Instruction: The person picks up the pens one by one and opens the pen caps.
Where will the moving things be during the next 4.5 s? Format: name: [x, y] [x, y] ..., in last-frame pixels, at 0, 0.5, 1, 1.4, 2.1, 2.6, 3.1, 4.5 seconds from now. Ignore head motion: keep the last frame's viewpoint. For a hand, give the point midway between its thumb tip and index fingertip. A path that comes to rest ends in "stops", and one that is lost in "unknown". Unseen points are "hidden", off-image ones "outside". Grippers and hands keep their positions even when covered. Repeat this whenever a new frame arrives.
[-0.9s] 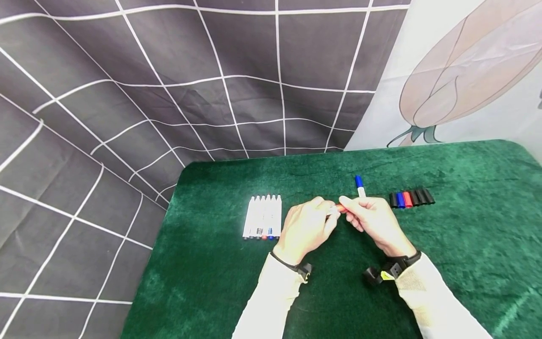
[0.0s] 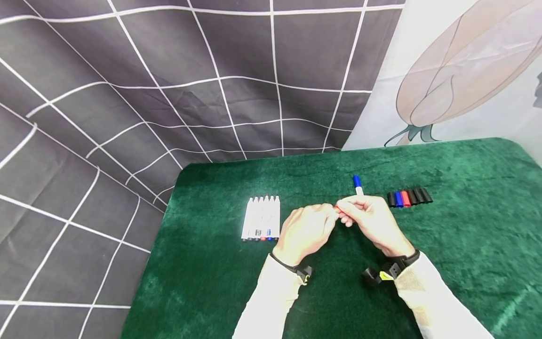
left hand: [336, 216] [336, 216] [334, 219] [333, 221] [332, 225] [331, 228] stops
right hand: [342, 206] [342, 206] [342, 207] [341, 208] [339, 213] [338, 217] [337, 221] [340, 221]

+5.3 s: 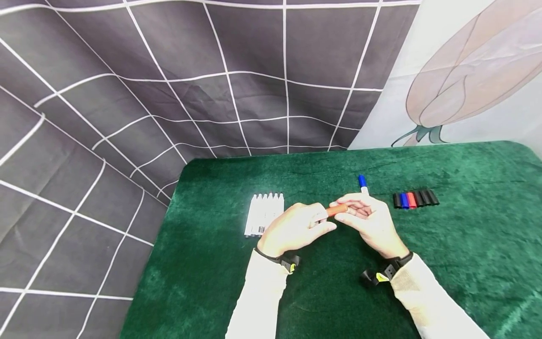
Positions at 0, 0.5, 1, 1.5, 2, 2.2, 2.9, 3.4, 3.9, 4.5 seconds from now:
white marker body with red tip: [320, 216] [305, 207] [275, 189] [248, 194] [241, 200] [241, 202] [244, 204] [247, 205] hidden hidden
red marker cap: [337, 210] [350, 197] [371, 183] [395, 179] [440, 183] [443, 187] [436, 192] [437, 192] [437, 193] hidden
left hand: [331, 228] [317, 212] [280, 190] [250, 194] [243, 205] [242, 207] [246, 211] [246, 207] [247, 203] [262, 193]
right hand: [343, 209] [354, 196] [377, 181] [402, 176] [448, 181] [453, 185] [449, 192] [451, 191] stops

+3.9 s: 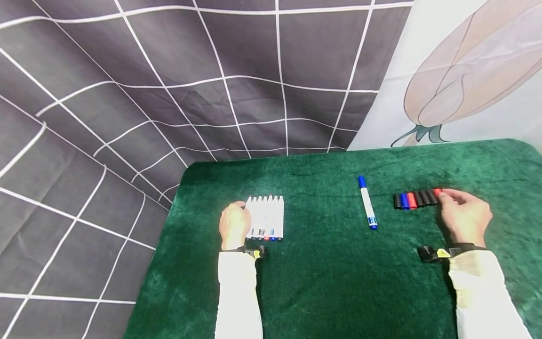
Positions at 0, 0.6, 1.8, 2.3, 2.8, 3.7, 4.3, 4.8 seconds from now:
white marker body with blue end: [368, 208] [368, 208] [368, 208] [368, 208] [366, 207] [347, 209] [330, 202] [333, 211]
blue marker cap: [362, 182] [362, 182] [362, 182] [362, 182] [362, 182] [362, 189] [358, 186] [362, 205]
left hand: [247, 206] [261, 196] [347, 217] [372, 223] [380, 227] [344, 222] [321, 208] [318, 211]
right hand: [452, 191] [452, 188] [408, 182] [405, 182] [405, 181] [398, 184] [380, 187] [363, 205]

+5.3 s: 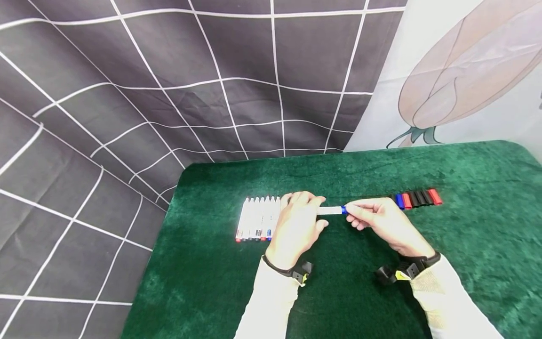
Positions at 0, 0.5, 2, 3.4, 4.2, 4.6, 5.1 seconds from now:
blue marker cap: [346, 210] [351, 213] [344, 216] [342, 213] [340, 214] [338, 215] [335, 208]
left hand: [330, 211] [345, 216] [336, 224] [332, 225] [330, 227] [328, 227] [326, 222]
right hand: [350, 211] [358, 215] [350, 218] [344, 214] [342, 217] [341, 218] [337, 208]

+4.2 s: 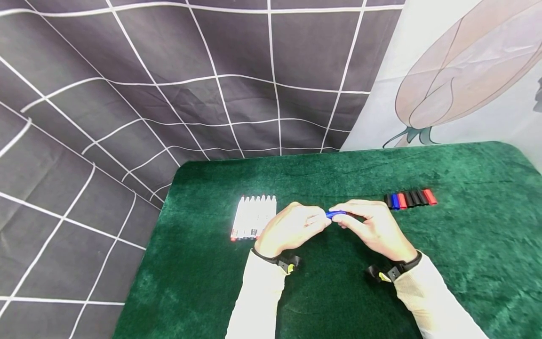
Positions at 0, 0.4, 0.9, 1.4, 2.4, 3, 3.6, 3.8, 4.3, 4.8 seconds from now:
white marker body with blue end: hidden hidden hidden [316, 210] [270, 190] [239, 192] [230, 198] [230, 201] [232, 204] hidden
blue marker cap: [335, 214] [334, 214] [331, 207] [329, 205] [358, 189] [387, 182] [429, 180] [436, 182] [436, 190] hidden
left hand: [326, 227] [324, 227] [321, 222] [322, 218] [273, 192] [241, 195] [230, 203] [229, 207] [232, 214] unknown
right hand: [338, 216] [337, 218] [333, 208] [331, 205] [361, 182] [394, 182] [438, 180] [446, 182] [449, 190] unknown

